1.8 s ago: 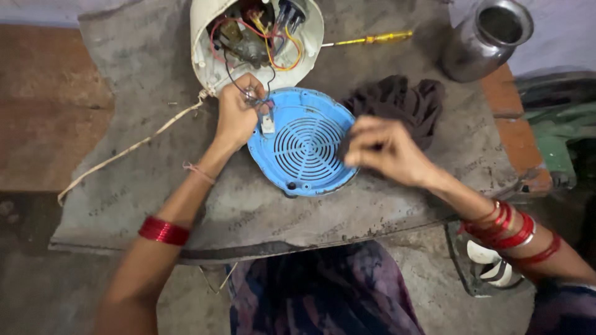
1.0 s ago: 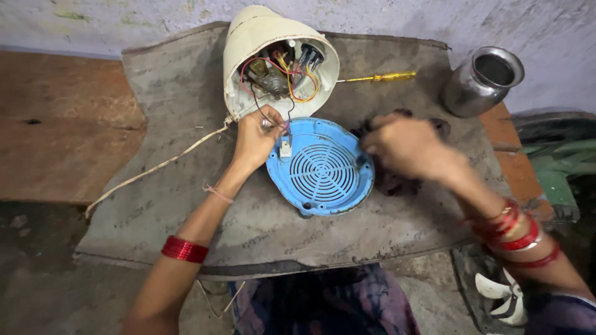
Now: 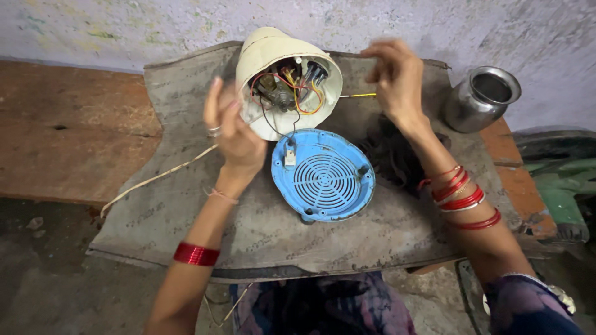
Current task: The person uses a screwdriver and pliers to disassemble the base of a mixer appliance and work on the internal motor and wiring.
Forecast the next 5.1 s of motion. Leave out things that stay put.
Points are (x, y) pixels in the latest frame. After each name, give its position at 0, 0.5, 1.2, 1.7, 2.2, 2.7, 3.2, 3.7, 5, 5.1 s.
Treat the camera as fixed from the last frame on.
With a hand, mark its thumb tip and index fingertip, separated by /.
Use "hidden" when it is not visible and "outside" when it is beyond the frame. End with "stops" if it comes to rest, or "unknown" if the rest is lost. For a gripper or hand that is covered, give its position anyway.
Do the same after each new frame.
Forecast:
yellow-handled screwdriver: (371, 94) (380, 92) (388, 24) outside outside outside outside outside outside outside
left hand: (241, 106)/(235, 98) (242, 21)/(233, 2) (240, 41)/(245, 34) (218, 37)/(218, 34) (244, 44)/(249, 26) (251, 63)/(252, 25) (252, 66)/(254, 27) (259, 68)/(265, 37) stops
right hand: (371, 58)/(366, 53) (365, 92)/(367, 87) (408, 14)/outside outside outside outside/(345, 10) (348, 4)/(345, 14) (338, 9)/(336, 18) (340, 23)/(336, 22) (337, 28)/(335, 23)

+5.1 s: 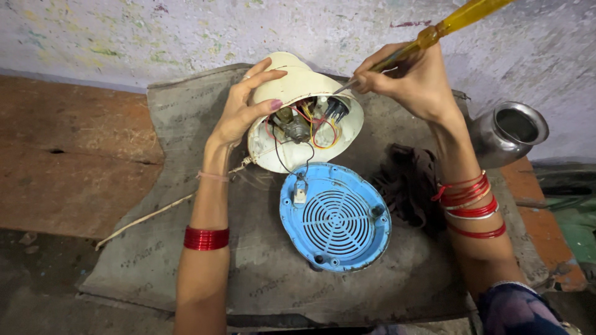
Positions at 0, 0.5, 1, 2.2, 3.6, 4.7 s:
yellow-handled screwdriver: (426, 38) (421, 41) (425, 49) (412, 57) (413, 48) (415, 48)
left hand: (278, 107)/(283, 75) (279, 107)/(283, 76) (277, 107)/(281, 76) (282, 107)/(284, 77) (237, 79)/(247, 94) (275, 85)/(308, 87)
right hand: (364, 75)/(362, 69) (355, 77)/(358, 74) (351, 85)/(358, 78) (339, 89)/(346, 84) (338, 77)/(345, 72) (343, 84)/(350, 80)

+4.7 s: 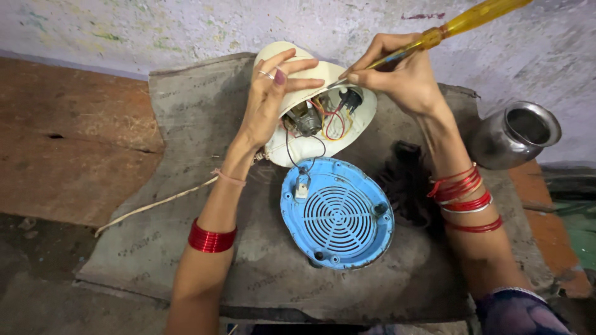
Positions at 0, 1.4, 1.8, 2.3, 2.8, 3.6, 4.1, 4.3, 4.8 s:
yellow-handled screwdriver: (429, 39) (426, 32) (419, 47) (417, 43) (415, 39) (415, 28) stops
left hand: (282, 74)/(316, 78) (295, 84)/(325, 85) (297, 83)/(324, 83) (298, 84)/(325, 84) (293, 84)/(324, 83) (285, 81)/(319, 86) (283, 76)/(312, 90) (287, 79)/(315, 89) (292, 82)/(318, 90)
right hand: (352, 75)/(360, 72) (355, 71)/(367, 66) (338, 82)/(347, 80) (338, 82)/(347, 78) (338, 78)/(346, 76) (351, 68)/(357, 64) (350, 73)/(356, 69) stops

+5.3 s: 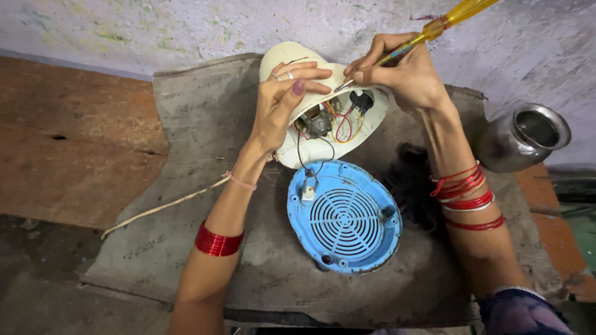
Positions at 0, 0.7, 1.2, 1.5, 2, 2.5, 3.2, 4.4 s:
yellow-handled screwdriver: (429, 32) (428, 33) (429, 36) (426, 44) (432, 35) (428, 38) (481, 51) (438, 139)
left hand: (303, 84)/(327, 92) (304, 84)/(327, 91) (306, 84)/(327, 90) (307, 84)/(327, 88) (305, 84)/(329, 91) (305, 83)/(327, 89) (269, 63)/(273, 81) (273, 78)/(273, 63)
right hand: (359, 77)/(367, 71) (360, 77)/(368, 72) (350, 80)/(359, 77) (342, 87)/(349, 83) (350, 81)/(357, 79) (346, 83)/(353, 79) (440, 92)/(455, 104) (366, 135)/(372, 125)

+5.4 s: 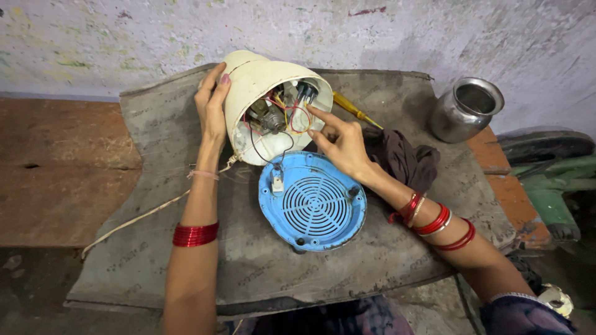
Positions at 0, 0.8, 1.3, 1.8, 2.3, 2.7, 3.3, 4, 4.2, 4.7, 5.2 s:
blue vented base cover: (312, 201) (312, 201) (312, 201) (307, 213) (284, 223) (285, 224) (293, 226) stops
small white knob: hidden hidden hidden hidden (316, 125) (317, 124) (320, 125) (339, 127) (340, 125) (342, 121) (344, 116)
left hand: (225, 80)/(224, 66) (318, 121)/(316, 109) (326, 102)/(299, 93) (314, 122)/(304, 103) (296, 136)/(294, 117) (296, 138)/(294, 120) (290, 138)/(286, 113) (214, 124)/(211, 134) (221, 137)/(213, 136) (226, 131)/(228, 127) (232, 121)/(233, 119)
right hand: (312, 133)/(310, 106) (347, 108)/(348, 95) (329, 117)/(330, 100) (326, 104)/(317, 102) (314, 118)/(311, 115) (320, 117)/(312, 111) (336, 122)/(330, 111) (342, 124)/(338, 118) (330, 120)/(330, 115) (326, 130)/(324, 117) (322, 122)/(325, 98)

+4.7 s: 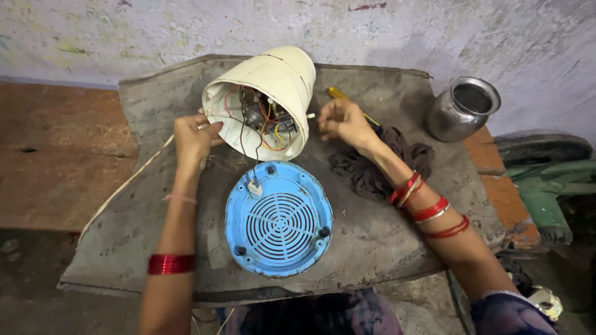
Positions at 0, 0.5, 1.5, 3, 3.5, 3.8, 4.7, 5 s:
cream mixer body with motor: (262, 101) (271, 98) (278, 99) stops
blue vented base cover: (278, 220) (278, 220) (243, 208) (178, 145) (180, 151) stops
left hand: (221, 122)/(222, 118) (227, 112)/(229, 110) (236, 103)/(228, 110) (171, 180)/(181, 172) (270, 113)/(272, 106) (288, 123)/(284, 116) (285, 124)/(285, 118) (283, 127)/(284, 120)
right hand: (320, 125)/(319, 112) (315, 117)/(320, 92) (313, 122)/(313, 118) (310, 127)/(307, 121) (297, 134)/(299, 125) (295, 135)/(298, 128) stops

